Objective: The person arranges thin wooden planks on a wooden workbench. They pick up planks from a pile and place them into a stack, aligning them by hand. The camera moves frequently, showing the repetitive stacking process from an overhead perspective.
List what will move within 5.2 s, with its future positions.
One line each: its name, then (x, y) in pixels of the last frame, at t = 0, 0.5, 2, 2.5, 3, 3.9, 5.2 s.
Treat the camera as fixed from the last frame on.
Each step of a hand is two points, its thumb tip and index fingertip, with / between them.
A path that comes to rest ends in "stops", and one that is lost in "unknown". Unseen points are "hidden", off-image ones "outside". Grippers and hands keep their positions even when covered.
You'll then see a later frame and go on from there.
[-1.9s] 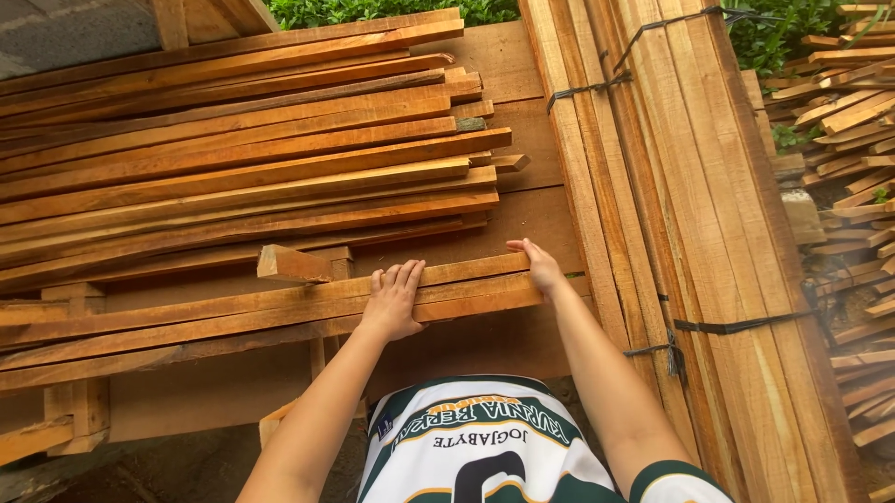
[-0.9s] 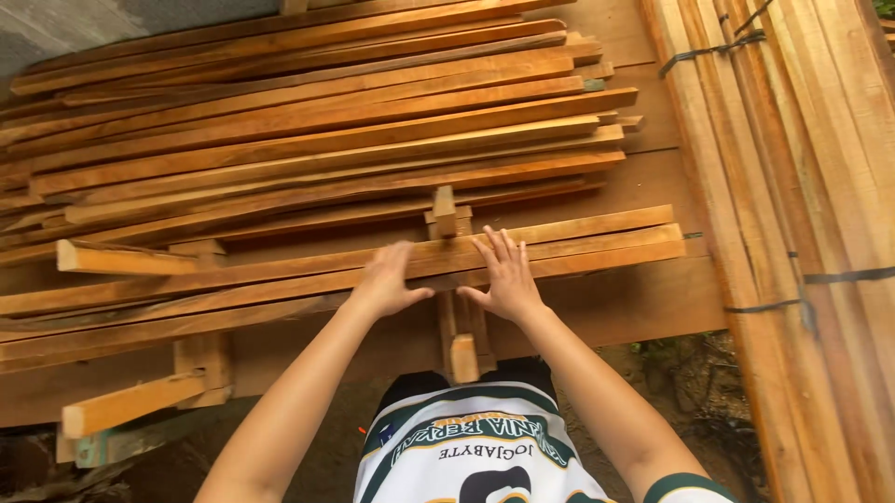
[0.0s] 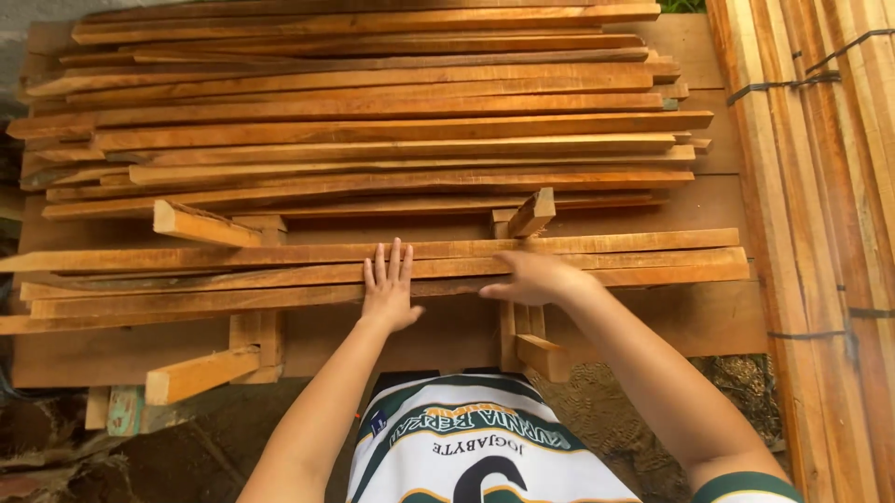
small stack of thin wooden planks: (399, 271) (399, 271) (388, 274) (368, 280) (369, 274) (389, 280) (398, 276)
left hand: (416, 310)/(407, 247) (342, 314)/(343, 250) (392, 319)/(387, 321) (369, 255)/(384, 267) (353, 252)/(376, 273) (331, 266)/(344, 284) (402, 309)/(417, 249)
right hand: (483, 295)/(496, 260) (396, 314)/(384, 236) (394, 286)/(423, 255) (394, 267)/(408, 258) (370, 262)/(387, 246) (479, 261)/(472, 276) (500, 250)/(487, 282)

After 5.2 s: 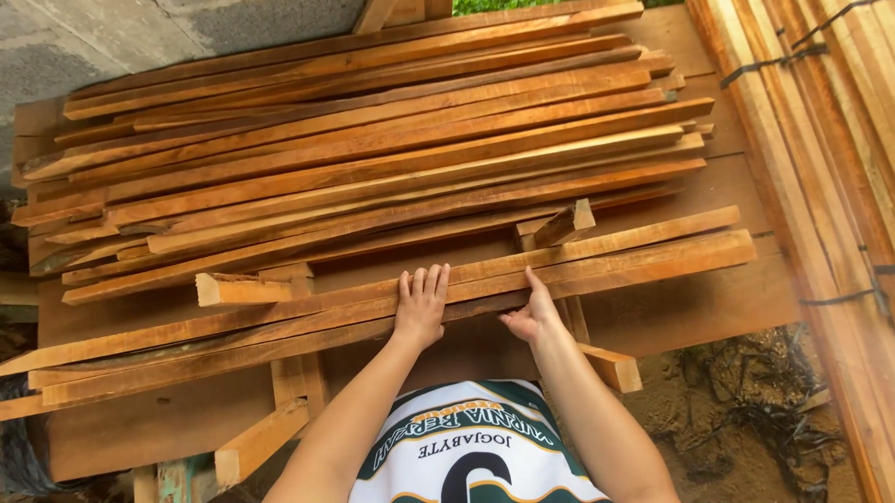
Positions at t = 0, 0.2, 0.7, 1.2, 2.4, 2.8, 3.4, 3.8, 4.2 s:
small stack of thin wooden planks: (427, 296) (425, 294) (422, 296) (411, 304) (363, 317) (354, 314) (367, 305) (377, 318) (377, 318)
left hand: (435, 328)/(443, 267) (436, 324)/(444, 263) (420, 326)/(394, 290) (372, 304)/(375, 325) (220, 429)/(247, 422) (204, 341)/(229, 349) (223, 336)/(241, 345) (210, 350)/(209, 369) (291, 376)/(263, 340)
right hand: (530, 258)/(515, 290) (527, 259)/(516, 291) (479, 316)/(483, 306) (418, 330)/(427, 278) (218, 369)/(216, 328) (181, 350)/(232, 321) (197, 339)/(234, 316) (248, 353)/(241, 338) (414, 344)/(424, 295)

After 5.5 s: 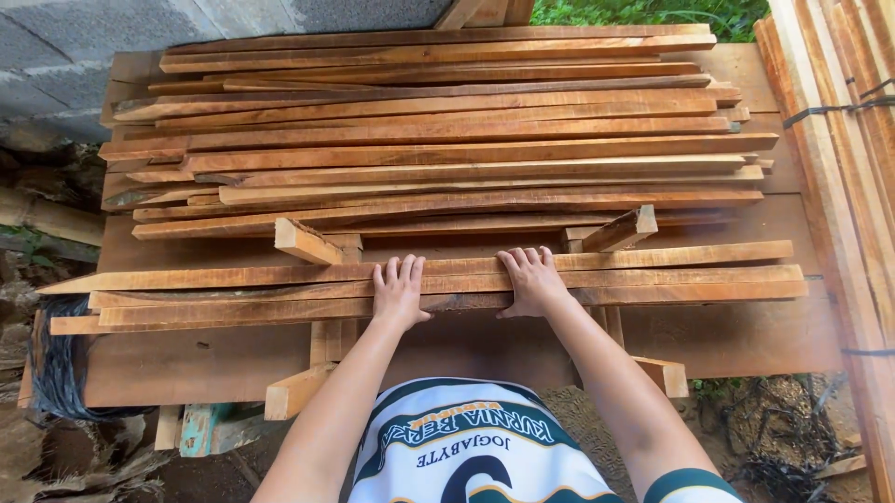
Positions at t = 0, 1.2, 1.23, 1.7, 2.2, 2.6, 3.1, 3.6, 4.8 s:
left hand: (424, 320)/(418, 258) (430, 317)/(418, 261) (430, 317)/(417, 261) (425, 321)/(418, 258) (414, 321)/(422, 262) (411, 315)/(419, 256) (413, 320)/(418, 256) (414, 330)/(395, 286) (299, 335)/(279, 287)
right hand: (502, 318)/(502, 253) (506, 316)/(500, 255) (506, 316)/(500, 254) (520, 331)/(522, 330) (577, 260)/(556, 290) (585, 275)/(573, 300) (577, 271)/(575, 299) (523, 304)/(541, 279) (366, 318)/(382, 258)

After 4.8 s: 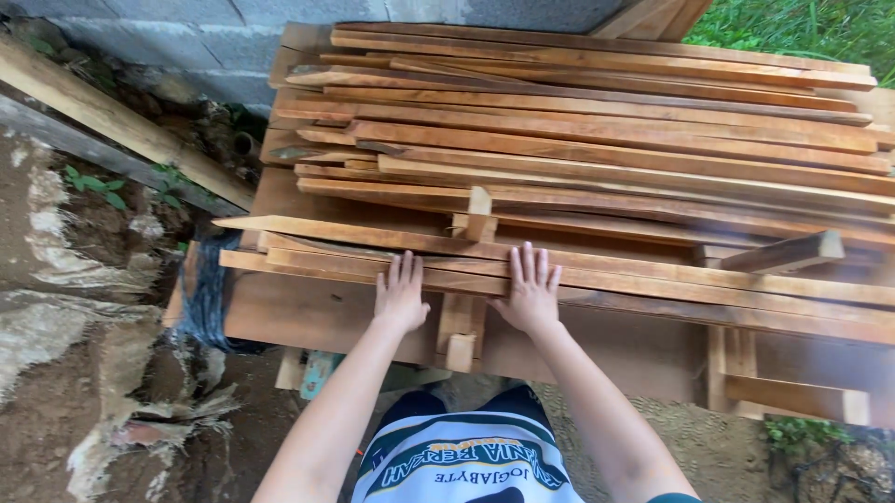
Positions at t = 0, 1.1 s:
small stack of thin wooden planks: (573, 282) (552, 279)
left hand: (427, 307)/(416, 259) (399, 258)/(417, 267)
right hand: (489, 304)/(515, 251) (392, 237)/(424, 245)

